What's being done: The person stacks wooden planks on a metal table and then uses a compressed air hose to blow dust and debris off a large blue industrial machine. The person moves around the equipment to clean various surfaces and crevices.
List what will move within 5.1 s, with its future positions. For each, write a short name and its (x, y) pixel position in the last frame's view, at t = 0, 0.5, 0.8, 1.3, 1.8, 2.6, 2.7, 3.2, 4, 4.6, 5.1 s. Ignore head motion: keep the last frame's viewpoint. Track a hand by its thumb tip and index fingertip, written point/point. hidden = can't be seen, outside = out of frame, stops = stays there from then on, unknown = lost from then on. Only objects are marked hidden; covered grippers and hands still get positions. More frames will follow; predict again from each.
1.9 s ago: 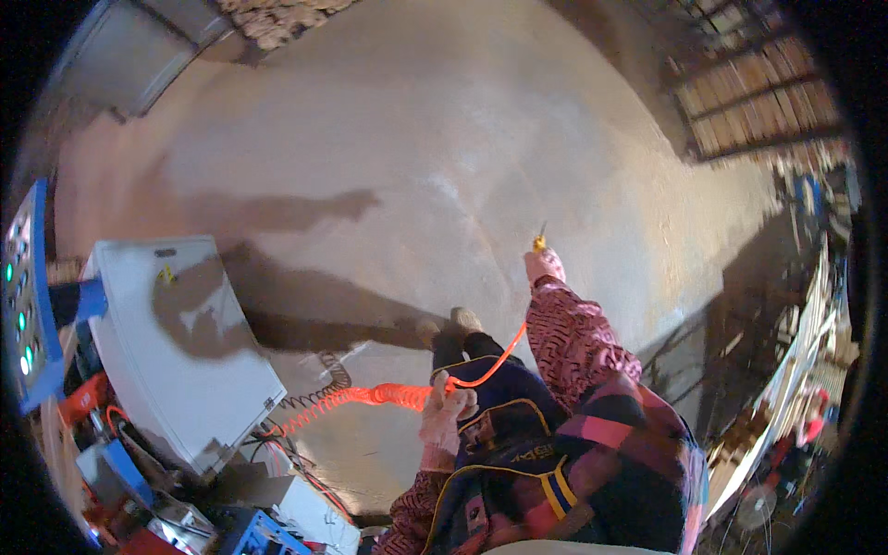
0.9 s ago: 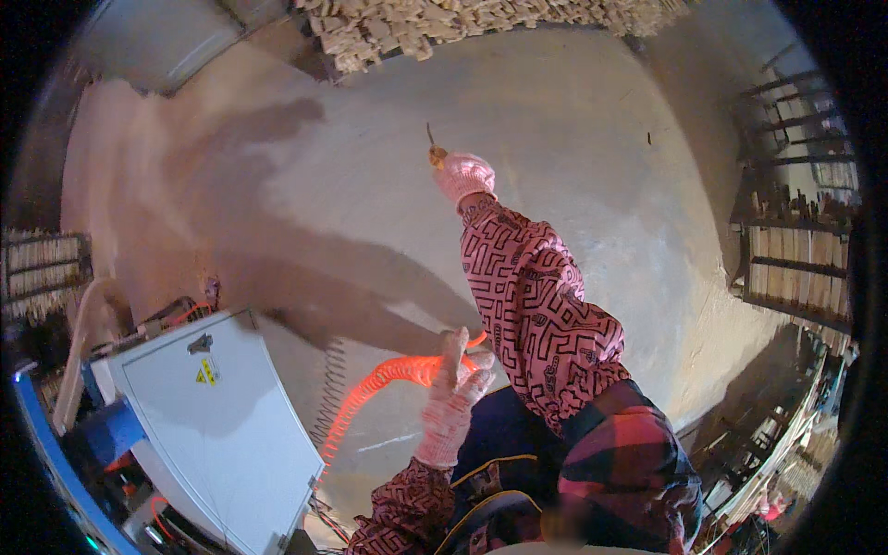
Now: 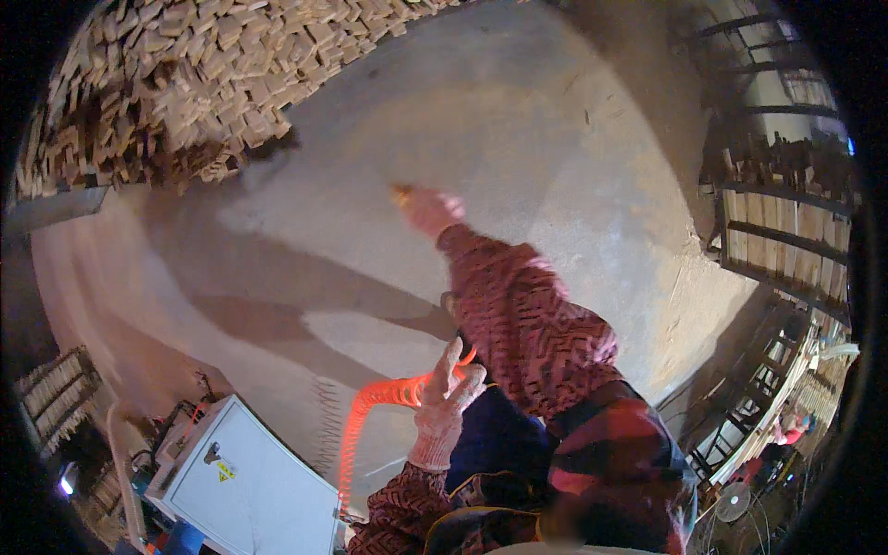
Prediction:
yellow air blow gun: (402, 193) (543, 168) (565, 135) (620, 237) (601, 336) (231, 361) (199, 348) (105, 239) (93, 294) (124, 355) (224, 385)
orange coiled air hose: (382, 394) (455, 425) (482, 387) (612, 367) (468, 482) (333, 535) (314, 531) (214, 482) (208, 474) (237, 486) (269, 503)
left hand: (470, 385)/(454, 346) (532, 374)/(511, 338) (570, 349)/(542, 307) (623, 378)/(608, 349) (553, 461)/(548, 442) (341, 521)/(325, 498) (313, 518)/(302, 492) (177, 450)/(184, 423) (157, 434)/(171, 412) (188, 453)/(207, 431) (222, 476)/(232, 456)
right hand: (413, 201)/(417, 199) (539, 181)/(540, 185) (569, 151)/(568, 153) (631, 251)/(627, 253) (590, 343)/(591, 343) (240, 383)/(260, 361) (199, 369)/(224, 345) (104, 249)/(122, 248) (95, 308)/(108, 296) (128, 362)/(136, 351) (227, 393)/(226, 375)

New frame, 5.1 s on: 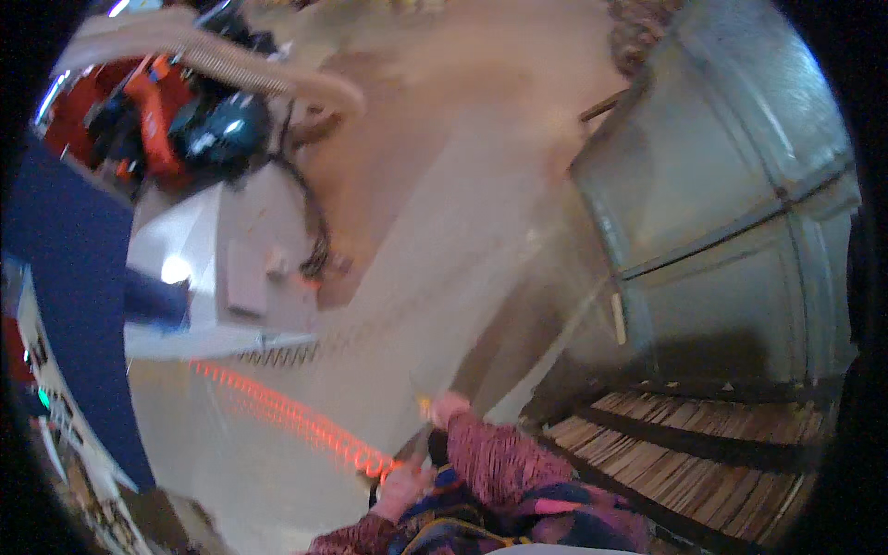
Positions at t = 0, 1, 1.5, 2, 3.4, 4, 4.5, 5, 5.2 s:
yellow air blow gun: (426, 407) (365, 267) (388, 269) (445, 255) (326, 301) (239, 363) (262, 281) (244, 227) (286, 202)
orange coiled air hose: (316, 427) (298, 418) (307, 387) (317, 393) (292, 454) (252, 509) (233, 491) (253, 374) (243, 366)
left hand: (430, 474)/(421, 461) (422, 434)/(396, 415) (434, 431)/(404, 411) (454, 422)/(423, 400) (410, 477)/(387, 446) (338, 542)/(323, 506) (311, 519)/(297, 489) (313, 446)/(295, 428) (299, 424)/(284, 409)
right hand: (424, 413)/(435, 415) (365, 286)/(377, 281) (387, 285)/(399, 280) (441, 267)/(453, 266) (321, 328)/(342, 307) (244, 395)/(265, 372) (253, 302)/(275, 293) (238, 242)/(262, 240) (273, 219)/(292, 220)

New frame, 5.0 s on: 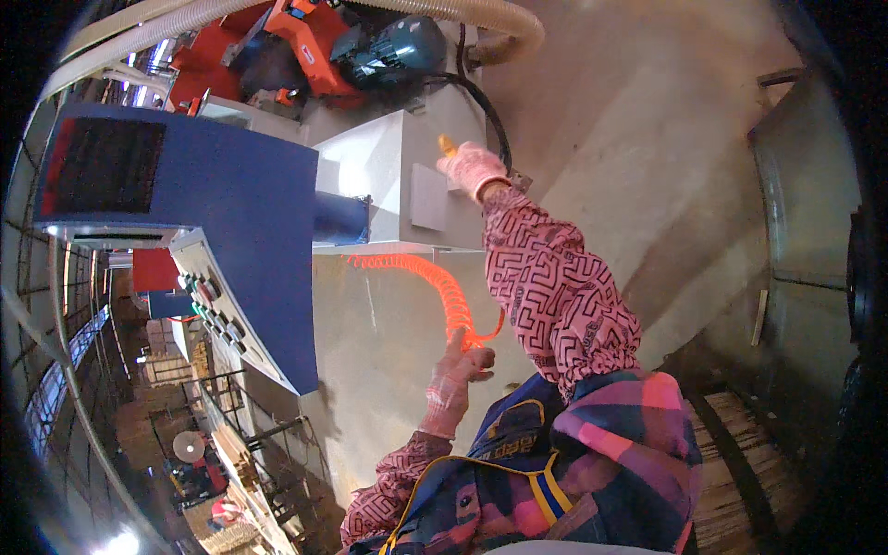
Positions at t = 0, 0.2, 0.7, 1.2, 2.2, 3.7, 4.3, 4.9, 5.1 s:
yellow air blow gun: (448, 146) (492, 129) (404, 126) (390, 92) (471, 122) (348, 357) (320, 311) (289, 307) (286, 286)
orange coiled air hose: (441, 280) (434, 272) (457, 249) (424, 243) (425, 256) (323, 395) (268, 365) (265, 336) (271, 328)
left hand: (477, 353)/(461, 331) (473, 332)/(458, 313) (484, 298)/(469, 280) (491, 269)/(477, 248) (507, 292)/(500, 260) (336, 432)/(339, 422) (274, 400)/(279, 390) (265, 353)/(269, 346) (271, 345)/(274, 337)
right hand: (443, 160)/(465, 159) (479, 143)/(495, 145) (402, 140)/(419, 134) (393, 102)/(412, 98) (473, 136)/(483, 127) (349, 367)/(357, 354) (322, 323)/(329, 318) (289, 314)/(294, 308) (285, 293)/(292, 287)

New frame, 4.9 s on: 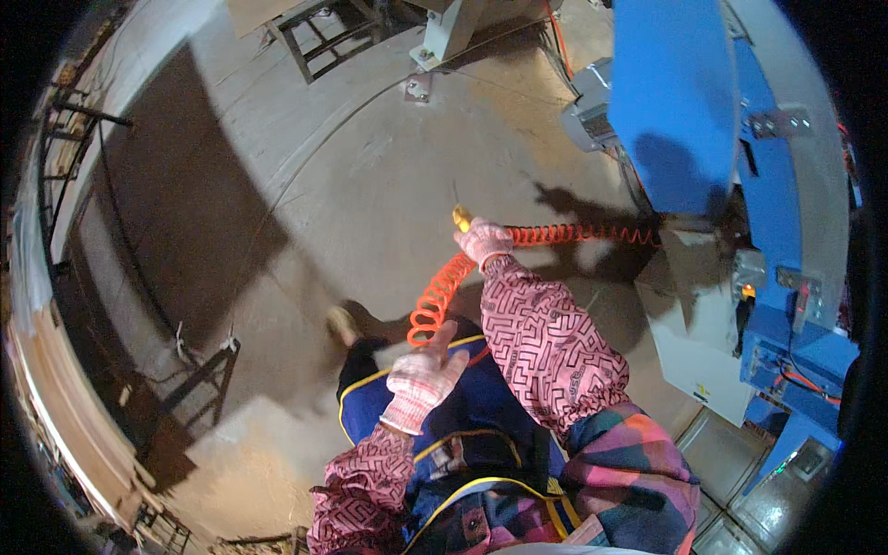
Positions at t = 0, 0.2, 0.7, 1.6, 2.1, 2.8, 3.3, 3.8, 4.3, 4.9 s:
yellow air blow gun: (462, 218) (480, 169) (509, 155) (543, 168) (480, 96) (539, 85) (536, 79) (592, 112) (626, 143) (637, 149)
orange coiled air hose: (447, 282) (430, 244) (433, 196) (438, 205) (407, 187) (475, 168) (471, 171) (480, 175) (485, 169) (493, 172)
left hand: (464, 355)/(447, 322) (428, 306)/(423, 277) (428, 224)/(439, 203) (417, 229)/(431, 204) (382, 188)/(402, 171) (470, 175)/(476, 155) (470, 177)/(479, 157) (477, 188)/(485, 166) (510, 187)/(517, 177) (523, 183)/(532, 175)
right hand: (456, 233)/(473, 231) (468, 179)/(488, 185) (497, 160)/(513, 167) (530, 175)/(542, 182) (473, 104)/(488, 107) (518, 93)/(530, 92) (530, 90)/(534, 91) (581, 121)/(583, 123) (614, 160)/(615, 148) (630, 162)/(630, 152)

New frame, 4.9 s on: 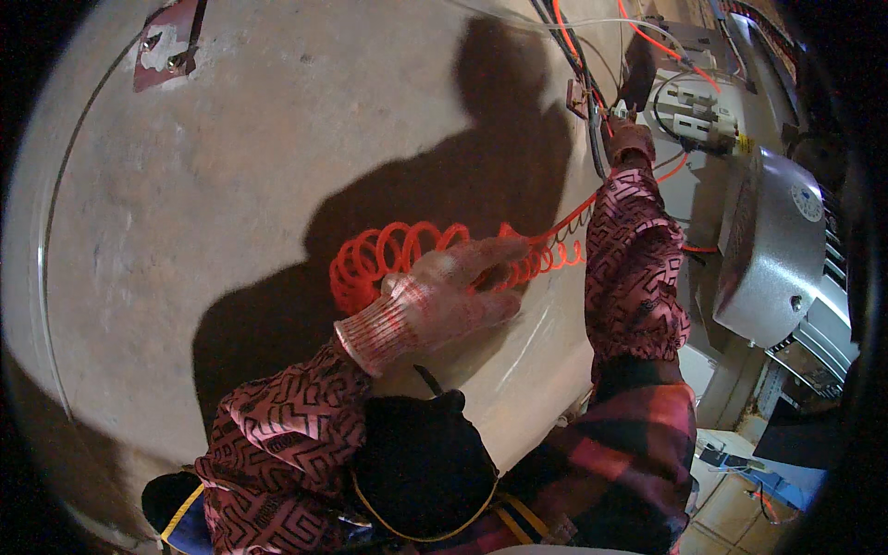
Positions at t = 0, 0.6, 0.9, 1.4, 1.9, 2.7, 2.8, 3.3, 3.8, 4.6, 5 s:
yellow air blow gun: (629, 119) (657, 75) (641, 44) (628, 22) (619, 125) (578, 243) (573, 230) (422, 24) (272, 174) hidden hidden
orange coiled air hose: (416, 250) (434, 205) (423, 201) (421, 184) (404, 220) (428, 276) (423, 270) (319, 283) (239, 462) (628, 470) (628, 470)
left hand: (512, 304)/(517, 249) (568, 279)/(569, 192) (559, 281)/(561, 192) (542, 279)/(559, 188) (529, 285)/(522, 221) (462, 338)/(469, 301) (465, 333)/(464, 293) (205, 327)/(210, 243) (164, 484)/(162, 448) unknown
right hand: (616, 137)/(613, 118) (641, 96)/(640, 74) (619, 53)/(631, 57) (604, 16)/(609, 38) (599, 143)/(598, 124) (560, 261)/(562, 242) (555, 252)/(559, 238) (406, 58)/(400, 57) (217, 231)/(283, 182) (632, 442)/(635, 430) (540, 512)/(538, 497)

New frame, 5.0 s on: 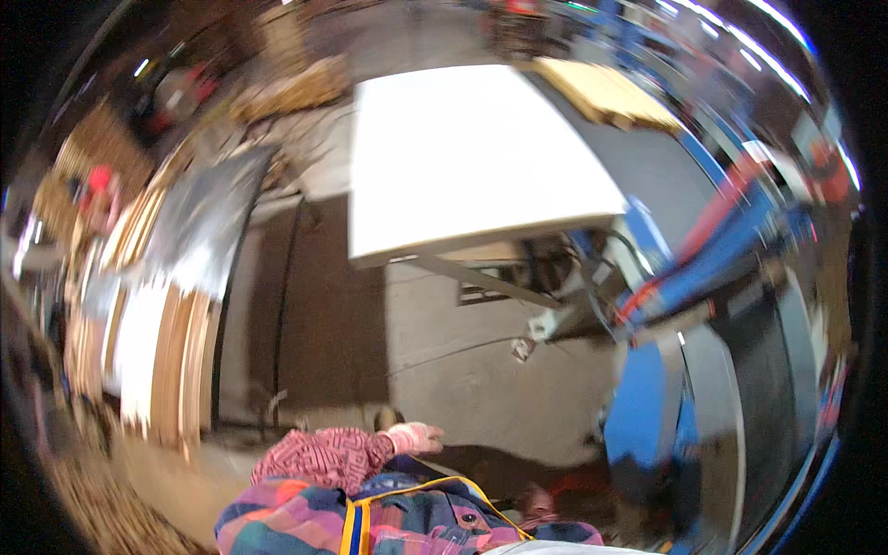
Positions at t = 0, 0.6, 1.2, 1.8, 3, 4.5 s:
left hand: (440, 450)/(441, 435) (351, 328)/(348, 319) (260, 237)/(255, 236) (295, 179)/(286, 185) (244, 163)/(241, 175) (153, 239)/(160, 255)
right hand: (520, 476)/(523, 476) (361, 320)/(369, 317) (345, 233)/(337, 227) (426, 168)/(428, 171) (274, 148)/(273, 152) (143, 239)/(147, 243)

